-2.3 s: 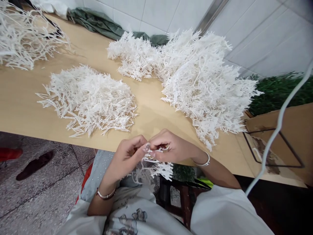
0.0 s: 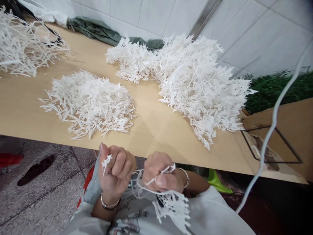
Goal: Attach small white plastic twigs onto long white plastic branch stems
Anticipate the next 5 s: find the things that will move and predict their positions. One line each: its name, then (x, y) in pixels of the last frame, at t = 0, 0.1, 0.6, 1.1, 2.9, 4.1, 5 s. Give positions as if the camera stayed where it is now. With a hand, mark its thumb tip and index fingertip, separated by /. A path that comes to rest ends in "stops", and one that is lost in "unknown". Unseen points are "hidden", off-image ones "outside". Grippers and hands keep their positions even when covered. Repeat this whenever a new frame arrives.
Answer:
long white plastic branch stem with twigs: (164, 195) (158, 194) (142, 174) (139, 144) (142, 144) (146, 145) (153, 149)
small white plastic twig: (106, 162) (115, 155) (120, 132) (122, 137) (137, 132) hidden hidden
left hand: (103, 141)/(111, 169) (109, 138)/(112, 163) (119, 122)/(120, 138) (121, 134)/(125, 144) (134, 125)/(138, 128) (134, 123)/(135, 127) (139, 130)/(142, 132)
right hand: (150, 183)/(163, 188) (148, 180)/(159, 186) (145, 160)/(150, 172) (158, 118)/(162, 128) (141, 135)/(139, 134) (121, 102)/(122, 93) (150, 138)/(150, 140)

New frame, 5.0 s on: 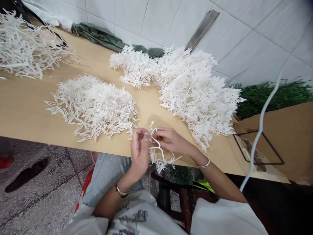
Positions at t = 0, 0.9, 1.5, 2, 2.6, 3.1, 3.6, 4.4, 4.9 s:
long white plastic branch stem with twigs: (158, 151) (157, 157) (160, 186) (155, 183) (144, 194) (136, 189) (138, 164) (130, 171) (153, 181)
left hand: (146, 134)/(148, 135) (153, 148)/(158, 135) (163, 162)/(176, 176) (152, 156)/(158, 159) (142, 159)/(137, 161) (131, 156)/(126, 154) (135, 138)/(126, 129) (135, 139)/(128, 126) (149, 144)/(152, 139)
right hand: (154, 142)/(153, 143) (130, 98)/(131, 96) (115, 137)/(107, 106) (106, 128)/(101, 98) (132, 95)/(132, 90) (145, 109)/(135, 102) (157, 150)/(147, 145) (137, 179)/(139, 158) (167, 154)/(163, 155)

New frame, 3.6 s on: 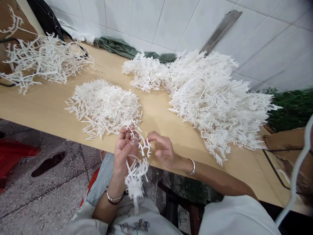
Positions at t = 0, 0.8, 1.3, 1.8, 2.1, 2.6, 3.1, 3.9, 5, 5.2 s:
long white plastic branch stem with twigs: (137, 166) (128, 171) (150, 186) (150, 186) (149, 184) (152, 183) (150, 173) (158, 174) (148, 173) (147, 173)
left hand: (136, 140)/(129, 130) (136, 140)/(131, 127) (151, 147)/(154, 142) (124, 186)/(143, 163) (121, 153)/(125, 156) (134, 149)/(139, 152) (139, 149)/(147, 160) (146, 162)/(148, 144) (138, 151)/(141, 146) (139, 146)/(139, 141)
right hand: (157, 154)/(148, 148) (135, 182)/(138, 160) (165, 159)/(163, 160) (157, 165)/(156, 153) (150, 170)/(147, 142) (151, 163)/(142, 143) (149, 164)/(148, 149) (157, 145)/(159, 161) (140, 161)/(143, 162) (140, 159)/(139, 159)

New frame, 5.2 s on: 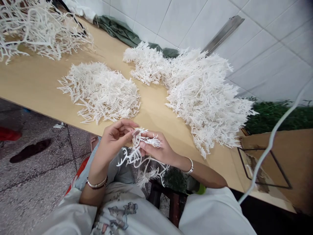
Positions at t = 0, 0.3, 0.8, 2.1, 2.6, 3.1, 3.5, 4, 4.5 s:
long white plastic branch stem with twigs: (143, 157) (143, 157) (148, 159) (159, 178) (149, 157) (147, 151) (146, 153) (147, 158) (145, 158)
left hand: (138, 132)/(137, 128) (138, 128)/(135, 134) (148, 144)/(134, 144) (149, 145)/(134, 157) (128, 116)/(124, 125) (132, 116)/(126, 114) (128, 115)/(129, 117) (144, 134)/(142, 141) (144, 135)/(137, 144)
right hand: (138, 143)/(136, 144) (136, 144)/(140, 148) (140, 145)/(151, 149) unknown

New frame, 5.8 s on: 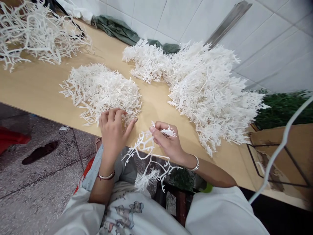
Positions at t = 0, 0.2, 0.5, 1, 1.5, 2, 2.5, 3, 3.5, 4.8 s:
long white plastic branch stem with twigs: (149, 157) (149, 155) (153, 160) (153, 160) (149, 161) (158, 166) (153, 156) (148, 150) (148, 176) (149, 171)
left hand: (134, 120)/(129, 115) (135, 126)/(134, 128) (154, 147)/(145, 141) (150, 143)/(146, 136) (144, 140)/(134, 155) (153, 139)/(144, 153) (136, 120)/(137, 119) (135, 120)/(135, 116) (144, 144)/(150, 143) (154, 154)/(160, 143)
right hand: (150, 127)/(158, 138) (150, 131)/(161, 141) (151, 132)/(161, 144) (155, 137)/(160, 148) (144, 148)/(150, 157) (160, 150)/(168, 155) (154, 136)/(161, 145) (157, 126)/(150, 131) (147, 181)/(157, 192) (141, 163)/(148, 167)

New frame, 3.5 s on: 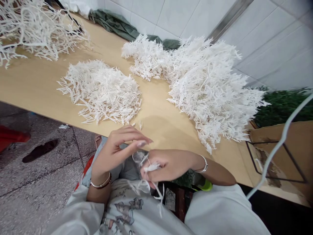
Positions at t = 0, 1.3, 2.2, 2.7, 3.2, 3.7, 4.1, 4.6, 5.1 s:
long white plastic branch stem with twigs: (148, 173) (149, 168) (144, 155) (146, 149) (140, 154) (139, 154) (137, 155) (140, 156) (141, 170)
left hand: (143, 141)/(149, 140) (154, 151)/(160, 140) (138, 139)/(143, 135) (146, 146)/(148, 145) (139, 142)/(142, 147) (138, 141)/(134, 151) (138, 142)/(137, 146) (142, 140)/(137, 151) (141, 150)/(128, 159)
right hand: (147, 178)/(156, 189) (141, 160)/(147, 164) (147, 144)/(147, 143) (147, 134)/(153, 138) (145, 144)/(149, 150) (143, 147)/(147, 151) (143, 149)/(148, 151) (145, 147)/(146, 149) (145, 162)/(153, 165)

